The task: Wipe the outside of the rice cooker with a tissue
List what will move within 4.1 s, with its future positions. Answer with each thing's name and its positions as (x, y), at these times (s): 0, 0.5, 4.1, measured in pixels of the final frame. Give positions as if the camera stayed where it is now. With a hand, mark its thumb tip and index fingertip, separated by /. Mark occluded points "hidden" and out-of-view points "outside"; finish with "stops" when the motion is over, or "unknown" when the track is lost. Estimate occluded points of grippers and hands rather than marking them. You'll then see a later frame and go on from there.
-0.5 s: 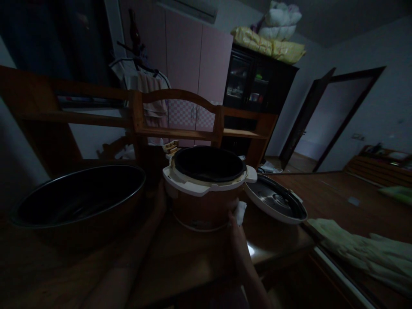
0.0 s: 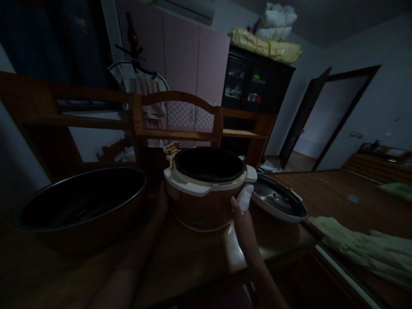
white tissue: (245, 198) (241, 211) (244, 211)
right hand: (235, 200)/(236, 188) (236, 212)/(230, 207) (239, 214)/(234, 206)

